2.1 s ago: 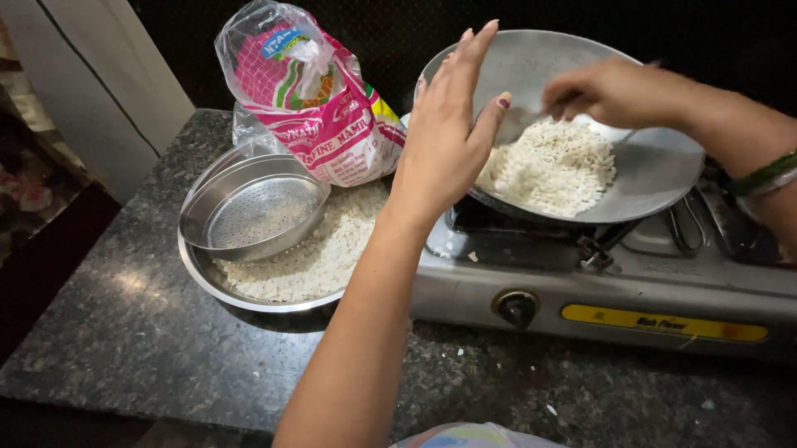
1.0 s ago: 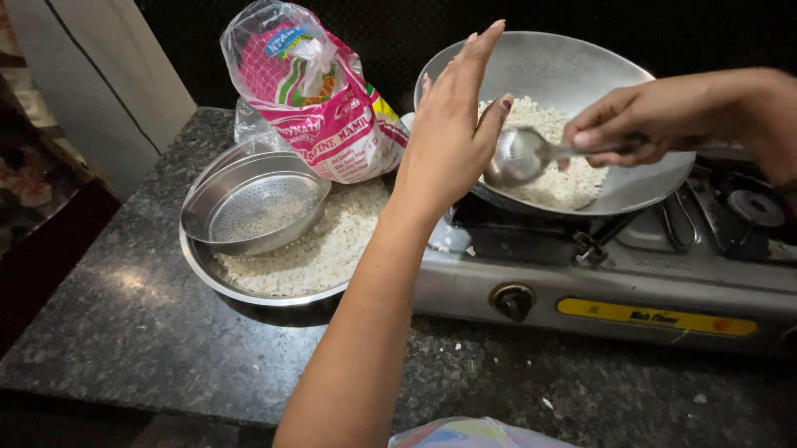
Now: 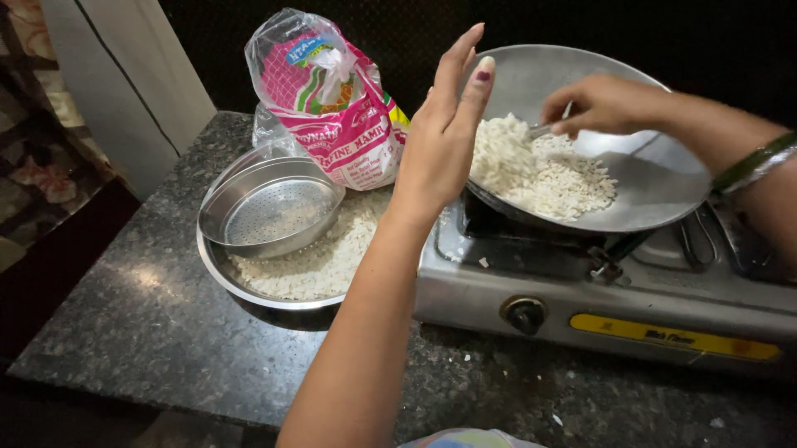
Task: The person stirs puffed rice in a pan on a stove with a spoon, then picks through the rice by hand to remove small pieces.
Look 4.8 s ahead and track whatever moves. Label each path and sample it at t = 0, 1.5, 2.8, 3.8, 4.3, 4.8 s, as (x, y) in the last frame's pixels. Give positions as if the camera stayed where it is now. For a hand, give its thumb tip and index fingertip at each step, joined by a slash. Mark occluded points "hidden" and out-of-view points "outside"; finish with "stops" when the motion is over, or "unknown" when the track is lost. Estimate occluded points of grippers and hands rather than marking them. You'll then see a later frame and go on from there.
metal serving spoon: (543, 129) (611, 109) (630, 108) (657, 114) (657, 123) (670, 128)
heap of white puffed rice: (543, 172) (579, 151) stops
small pale bit of puffed rice: hidden hidden (583, 129) (598, 129) (604, 148) (596, 142)
left hand: (482, 70)/(475, 27) (504, 161)/(504, 159) (577, 129)/(576, 138) (598, 124)/(580, 147) (591, 148)/(591, 139) (583, 138)/(579, 143)
right hand: (558, 131)/(548, 122) (627, 113)/(622, 114) (594, 135)/(596, 130) (602, 147)/(605, 134) (612, 150)/(616, 151) (610, 148)/(608, 147)

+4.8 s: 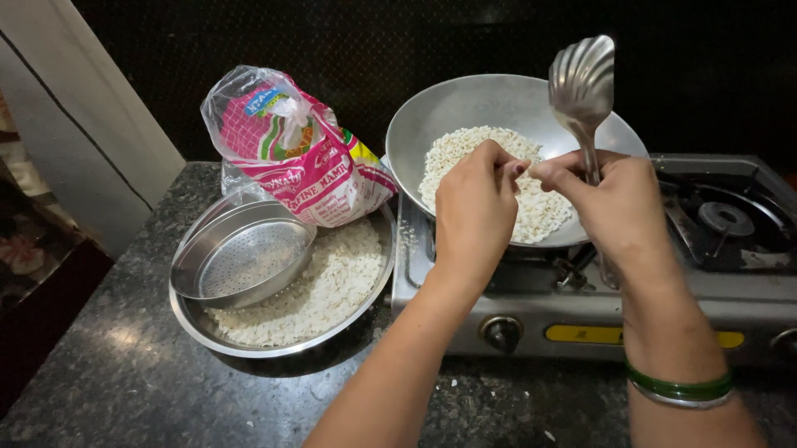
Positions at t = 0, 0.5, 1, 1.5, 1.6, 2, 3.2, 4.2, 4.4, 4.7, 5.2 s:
metal serving spoon: (588, 148) (582, 150) (596, 150) (583, 153) (570, 165) (583, 170) (551, 121) (510, 196) (517, 175) (520, 197) (541, 150)
heap of white puffed rice: (508, 180) (508, 180) (508, 180) (508, 180) (508, 180) (508, 180) (508, 180) (432, 198) (428, 197) (472, 183) (530, 181)
small pale bit of puffed rice: (527, 167) (529, 169) (541, 153) (553, 148) (557, 147) (568, 144) hidden hidden hidden hidden hidden
left hand: (513, 164)/(511, 169) (514, 160)/(500, 172) (537, 149)/(508, 189) (523, 159)/(511, 162) (528, 161)/(521, 148) (563, 147)/(550, 168) (440, 130)/(445, 127) (383, 131)/(397, 116) (383, 132)/(397, 117) (406, 132)/(416, 116) (442, 133)/(442, 117)
right hand: (540, 170)/(540, 169) (541, 171)/(542, 174) (548, 165)/(554, 190) (543, 180)/(551, 159) (557, 187)/(549, 179) (572, 180)/(549, 152) (588, 129)/(569, 113) (518, 195)/(525, 210) (520, 175)/(522, 200) (531, 193)/(532, 207) (544, 156)/(537, 146)

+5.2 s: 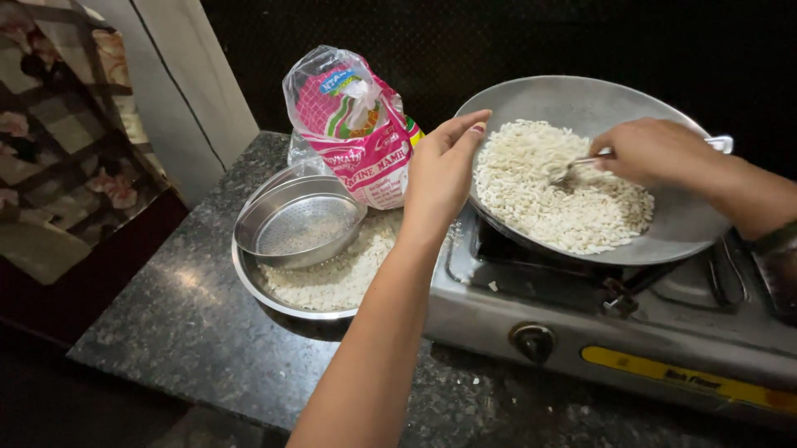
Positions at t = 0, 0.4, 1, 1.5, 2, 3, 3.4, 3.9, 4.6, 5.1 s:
metal serving spoon: (595, 159) (622, 111) (594, 117) (562, 203) (585, 202) (602, 117) (567, 185) (629, 130) (632, 141) (601, 164)
heap of white puffed rice: (558, 188) (555, 197) (565, 202) (559, 212) (556, 202) (559, 198) (559, 207) (561, 205) (562, 213) (548, 214)
left hand: (480, 127)/(485, 111) (483, 126)/(489, 114) (477, 118)/(480, 123) (473, 116)/(478, 118) (468, 117)/(472, 113) (461, 117)/(467, 112) (473, 118)/(486, 117) (482, 122)/(497, 122) (485, 128)/(502, 127) (486, 124)/(504, 128)
right hand: (597, 166)/(593, 154) (650, 123)/(640, 103) (618, 131)/(599, 112) (573, 204)/(566, 200) (588, 192)/(591, 205) (617, 129)/(601, 111) (569, 195)/(556, 179) (646, 145)/(635, 121) (651, 147)/(634, 132) (603, 227)/(593, 223)

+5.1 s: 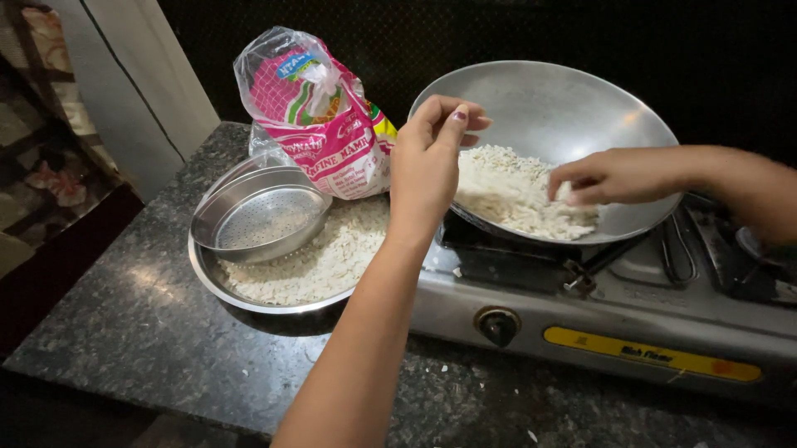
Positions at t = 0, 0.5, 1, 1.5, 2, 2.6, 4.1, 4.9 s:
metal serving spoon: (570, 148) (539, 173) (604, 159) (543, 144) (536, 142) (591, 126) (557, 141) (535, 161)
heap of white puffed rice: (521, 193) (527, 174) (526, 170) (519, 185) (519, 185) (518, 188) (516, 172) (520, 189)
left hand: (459, 108)/(476, 112) (455, 111)/(473, 114) (457, 112)/(472, 116) (450, 112)/(455, 117) (450, 112)/(454, 114) (450, 109)/(454, 112) (435, 105)/(441, 107) (435, 103)/(441, 106)
right hand: (573, 210)/(564, 207) (547, 158)/(543, 180) (612, 164)/(605, 155) (557, 148)/(545, 144) (549, 149)/(535, 148) (607, 139)/(599, 127) (557, 149)/(551, 139) (542, 165)/(518, 163)

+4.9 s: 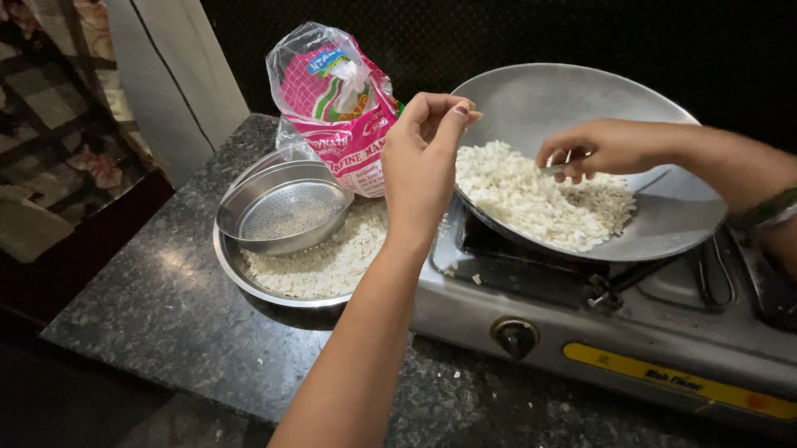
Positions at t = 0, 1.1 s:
metal serving spoon: (559, 168) (595, 154)
small pale bit of puffed rice: (473, 113) (508, 121)
left hand: (458, 105)/(465, 109) (499, 110)/(497, 113)
right hand: (567, 173)/(541, 169) (600, 149)/(594, 169)

